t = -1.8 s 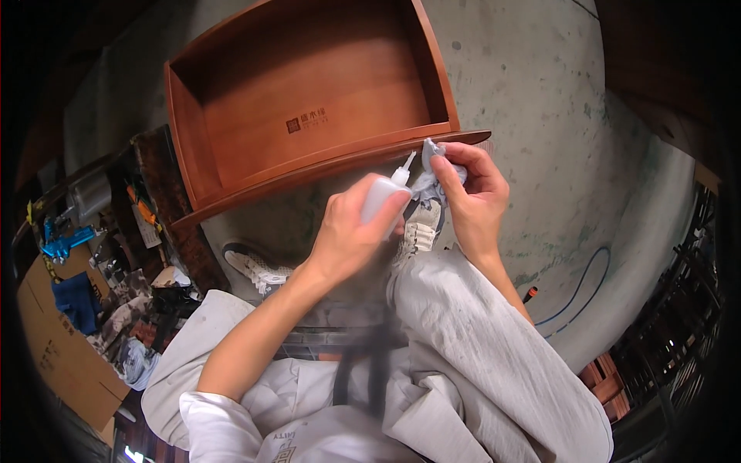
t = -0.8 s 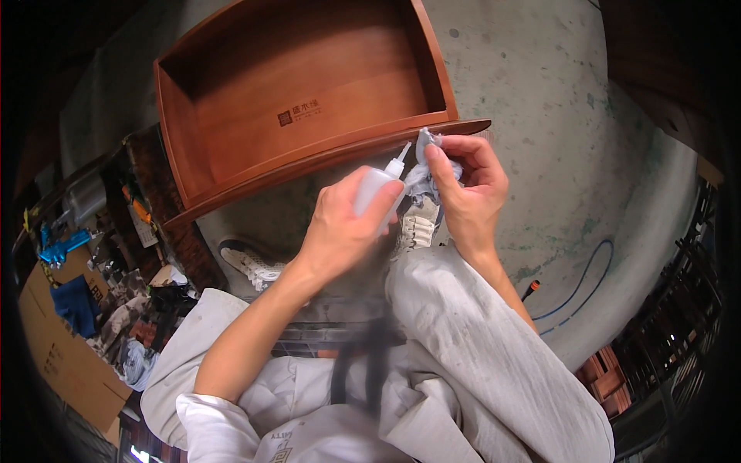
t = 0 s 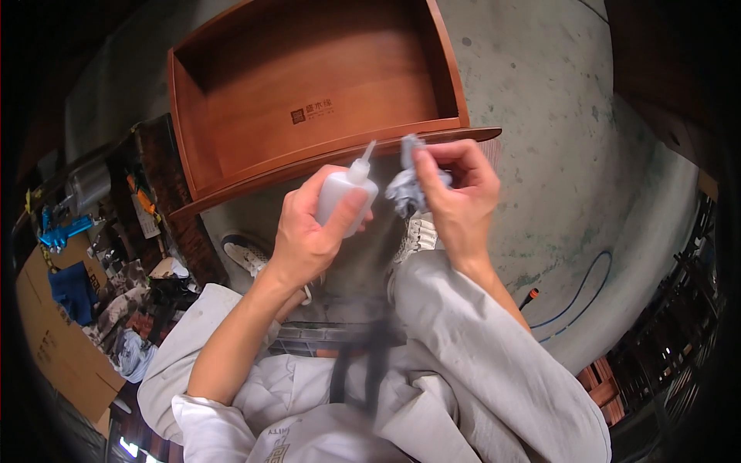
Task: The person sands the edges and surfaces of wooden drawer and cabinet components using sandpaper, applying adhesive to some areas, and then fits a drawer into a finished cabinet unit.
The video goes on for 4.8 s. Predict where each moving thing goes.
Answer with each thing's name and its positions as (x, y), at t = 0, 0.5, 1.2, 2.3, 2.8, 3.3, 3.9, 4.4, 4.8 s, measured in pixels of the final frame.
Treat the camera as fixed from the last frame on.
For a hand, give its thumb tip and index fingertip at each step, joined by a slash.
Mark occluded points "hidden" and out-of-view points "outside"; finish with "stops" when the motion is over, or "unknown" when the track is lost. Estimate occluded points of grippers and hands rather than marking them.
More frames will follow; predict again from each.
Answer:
white glue bottle: (346, 197) (329, 194) (339, 204) (340, 203) (338, 203) (344, 195) stops
crumpled gray rag: (410, 181) (378, 212) stops
pinkish-brown sandpaper piece: (490, 153) (490, 153) (498, 192) (405, 173) (484, 213) stops
left hand: (363, 191)/(361, 188) (344, 206)/(344, 187) (343, 213)/(350, 194) (346, 213)/(356, 193) (338, 212)/(352, 189) (356, 192)/(358, 174) (161, 290)/(164, 292) (176, 248)/(167, 237) (197, 220)/(196, 216)
right hand: (420, 153)/(426, 156) (440, 187)/(441, 179) (496, 178)/(491, 169) (418, 149)/(415, 153) (502, 214)/(512, 210) (533, 206)/(537, 205) (542, 173)/(543, 175) (560, 173)/(561, 178) (566, 174)/(565, 180)

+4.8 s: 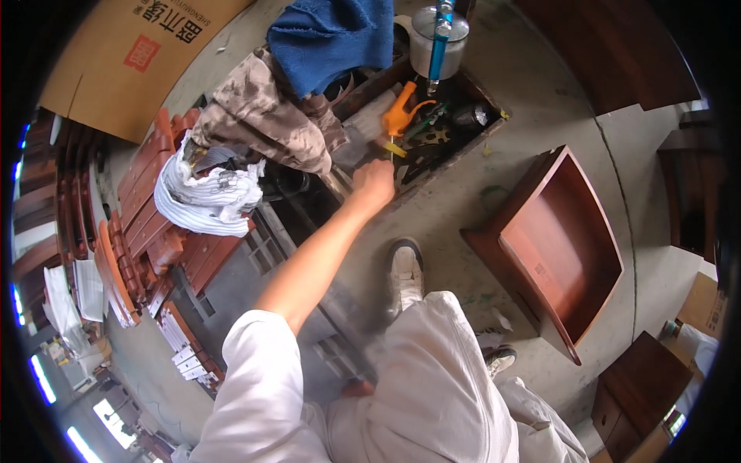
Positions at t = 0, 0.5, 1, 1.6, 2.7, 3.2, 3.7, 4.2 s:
metal knife blade: (441, 211) (521, 263) (608, 332) (590, 366) (567, 347) stops
left hand: (382, 183)/(383, 177) (379, 184)/(378, 171) (591, 303)/(596, 311) (568, 350)/(578, 341) (561, 343)/(568, 343) (557, 346)/(568, 345) (534, 316)/(551, 306) unknown
right hand: (545, 396)/(540, 398) (545, 408)/(539, 409) (597, 372)/(587, 362) (589, 376)/(585, 365) (567, 354)/(571, 352) stops

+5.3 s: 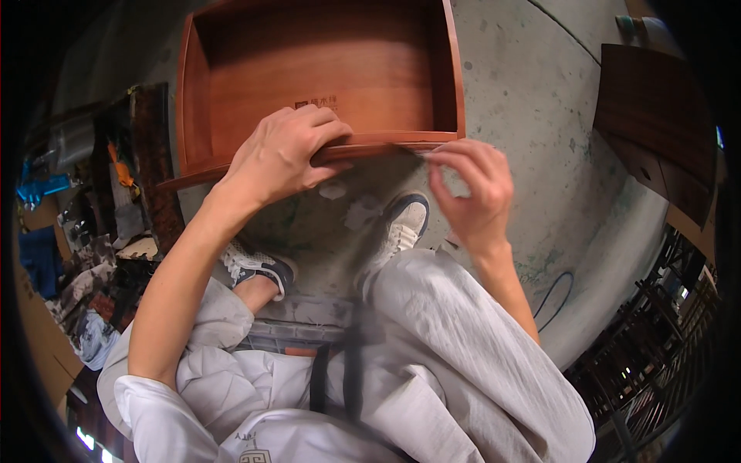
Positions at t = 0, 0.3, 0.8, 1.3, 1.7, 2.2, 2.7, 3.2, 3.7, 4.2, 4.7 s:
wooden drawer: (321, 88) (321, 88) (321, 88) (321, 88) (321, 88) (321, 88) (321, 88) (325, 76) (325, 55) (200, 9) (196, 15)
metal knife blade: (426, 153) (484, 160) (478, 151) (484, 150) (479, 152) (467, 151) (428, 147) (486, 169) (451, 209) (385, 279) (283, 374)
left hand: (334, 161)/(344, 131) (420, 158)/(421, 139) (421, 150)/(414, 139) (421, 157)/(424, 140) (426, 157)/(429, 139) (379, 168)/(416, 153) (406, 158)/(418, 149) (278, 178)/(293, 153) outside unknown
right hand: (437, 167)/(438, 161) (491, 178)/(495, 170) (479, 174)/(486, 168) (478, 175)/(485, 171) (470, 179)/(479, 174) (478, 161)/(484, 154) (439, 157)/(441, 149) (473, 187)/(477, 181) (614, 179)/(603, 164) (485, 303)/(481, 296) (310, 371)/(292, 352)

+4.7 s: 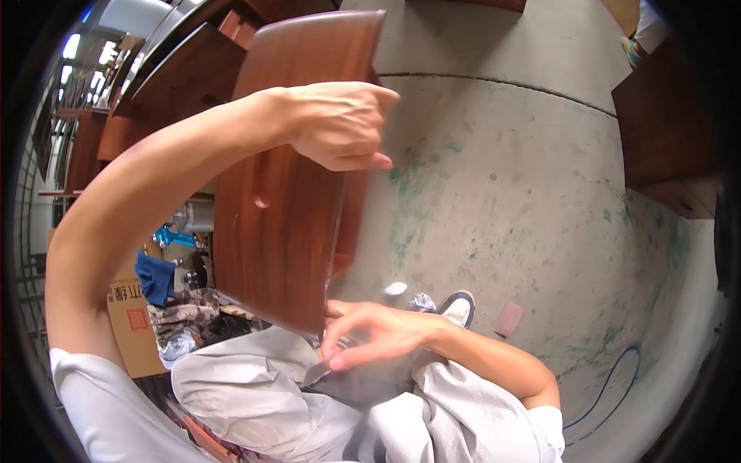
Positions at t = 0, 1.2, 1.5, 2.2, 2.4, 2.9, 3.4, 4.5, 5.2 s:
wooden drawer: (295, 179) (329, 191) (317, 181) stops
metal knife blade: (321, 369) (362, 264) (341, 238) (357, 239) (341, 247) (308, 261) (305, 259) (460, 276) (460, 276)
left hand: (384, 164)/(326, 140) (267, 173)/(265, 176) (293, 243)/(290, 198) (296, 267)/(292, 228) (298, 269)/(285, 219) (298, 270)/(279, 215) (297, 270)/(277, 216) (273, 302)/(270, 295) (229, 300)/(229, 298)
right hand: (335, 369)/(331, 362) (363, 280)/(363, 278) (347, 255)/(349, 255) (377, 250)/(374, 241) (351, 255)/(338, 250) (330, 256)/(318, 253) (329, 254)/(317, 257) (541, 291)/(543, 297) (526, 292)/(529, 303)

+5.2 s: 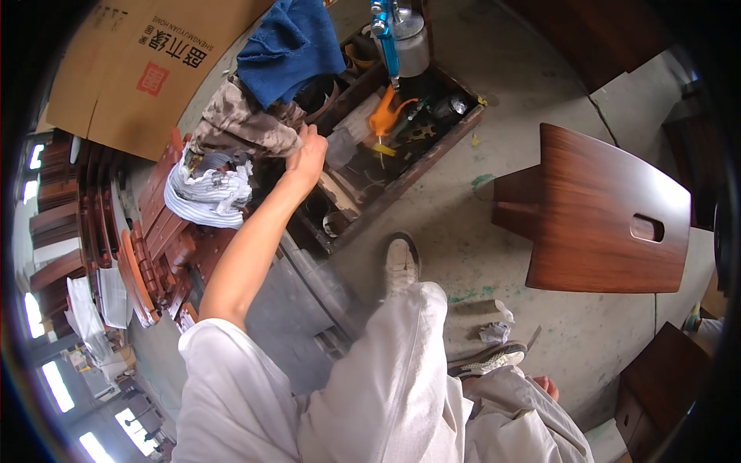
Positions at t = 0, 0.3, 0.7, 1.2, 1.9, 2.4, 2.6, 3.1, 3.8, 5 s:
gray folded sandpaper disc: (338, 147) (330, 181) (693, 311) (584, 311) (574, 291) (569, 290) (574, 293) (564, 291) (566, 288) (587, 312)
left hand: (309, 150)/(311, 148) (305, 181)/(301, 177) (671, 322)/(675, 296) (601, 171)/(598, 125) stops
right hand: (542, 378)/(533, 384) (598, 380)/(592, 381) unknown

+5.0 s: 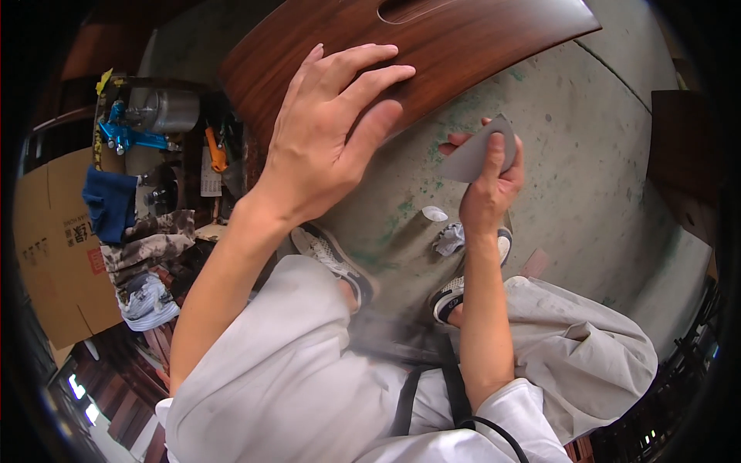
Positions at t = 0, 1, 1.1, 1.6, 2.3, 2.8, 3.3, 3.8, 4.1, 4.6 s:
gray folded sandpaper disc: (480, 150) (401, 147) (376, 165) (379, 164) (407, 161) (374, 177) (403, 151) (392, 155) (477, 154) (436, 220)
right hand: (499, 137)/(484, 122) (378, 145)/(368, 149) (365, 155)/(356, 158) (367, 150)/(359, 156) (371, 154)/(365, 163) (356, 159)/(354, 169) (391, 137)/(376, 141) (371, 154)/(360, 155) (520, 136)/(473, 137) (432, 188)/(410, 222)

